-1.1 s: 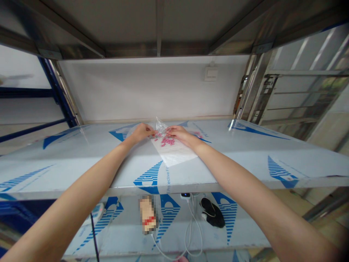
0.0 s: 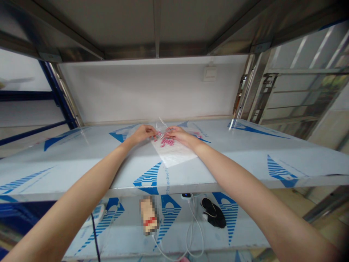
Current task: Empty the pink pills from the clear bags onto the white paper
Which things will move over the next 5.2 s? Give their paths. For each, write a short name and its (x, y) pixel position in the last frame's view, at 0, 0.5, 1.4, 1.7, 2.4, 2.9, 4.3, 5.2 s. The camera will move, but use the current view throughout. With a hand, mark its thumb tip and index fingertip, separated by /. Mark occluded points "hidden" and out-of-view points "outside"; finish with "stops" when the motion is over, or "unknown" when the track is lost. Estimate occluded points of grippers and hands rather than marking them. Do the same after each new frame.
clear zip bag: (161, 128) (160, 128) (160, 127) (159, 126) (160, 128) (160, 125) (155, 127) (159, 120)
left hand: (158, 134)/(157, 136) (157, 133)/(158, 134) (158, 133)/(156, 135) (158, 134)/(157, 136) (158, 135)/(156, 138) (157, 133)/(155, 136) (152, 127)/(152, 129) (156, 127)/(154, 130)
right hand: (166, 135)/(167, 130) (166, 136)/(167, 130) (165, 136)/(164, 132) (166, 134)/(166, 132) (166, 135)/(165, 133) (167, 124)/(161, 119) (154, 143)/(153, 144) (165, 127)/(166, 127)

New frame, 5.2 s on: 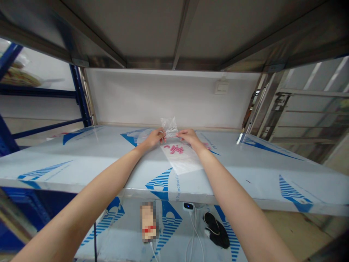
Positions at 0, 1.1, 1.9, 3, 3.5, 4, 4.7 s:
clear zip bag: (170, 127) (172, 130) (171, 132) (168, 126) (168, 125) (153, 133) (151, 139)
left hand: (166, 133)/(165, 136) (165, 133)/(166, 134) (167, 132)/(168, 134) (167, 132)/(166, 134) (166, 130)/(165, 136) (150, 133)/(150, 122) (153, 137)/(154, 133)
right hand: (175, 134)/(175, 135) (176, 133)/(177, 134) (173, 133)/(172, 133) (172, 131)/(170, 134) (174, 130)/(170, 134) (182, 137)/(180, 134) (189, 136)/(187, 136)

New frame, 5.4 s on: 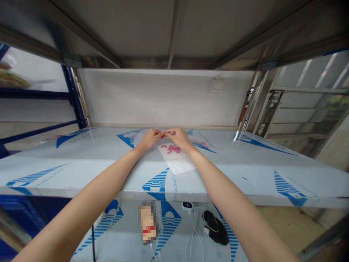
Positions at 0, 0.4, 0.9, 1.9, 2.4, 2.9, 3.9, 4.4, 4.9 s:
left hand: (165, 132)/(163, 139) (165, 135)/(164, 140) (164, 136)/(163, 141) (159, 130)/(157, 134) (158, 132)/(156, 135) (160, 131)/(157, 135) (164, 141)/(164, 141) (165, 142)/(165, 142) (161, 138)/(161, 141)
right hand: (165, 134)/(162, 134) (166, 136)/(163, 134) (170, 133)/(168, 131) (171, 134)/(169, 127) (172, 140)/(169, 138) (171, 142)/(169, 141) (171, 141)/(170, 140) (171, 141)/(169, 139) (171, 133)/(169, 134)

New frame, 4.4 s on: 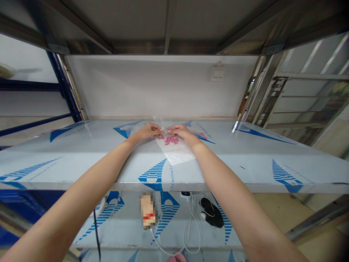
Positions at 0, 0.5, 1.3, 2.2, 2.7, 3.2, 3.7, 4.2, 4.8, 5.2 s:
clear zip bag: (162, 126) (160, 121) (161, 116) (161, 116) (160, 116) (162, 115) (159, 117) (160, 116) (160, 117) (159, 118)
left hand: (162, 133)/(163, 134) (159, 130)/(159, 132) (160, 129)/(159, 130) (163, 128)/(162, 129) (165, 127)/(164, 129) (161, 125)/(160, 128) (163, 127)/(163, 129) (161, 126)/(160, 128) (161, 127)/(161, 130) (160, 121)/(160, 127)
right hand: (169, 133)/(167, 130) (169, 124)/(166, 125) (170, 123)/(171, 124) (164, 125)/(166, 126) (166, 125)/(166, 125) (167, 123)/(167, 125) (165, 125)/(166, 126) stops

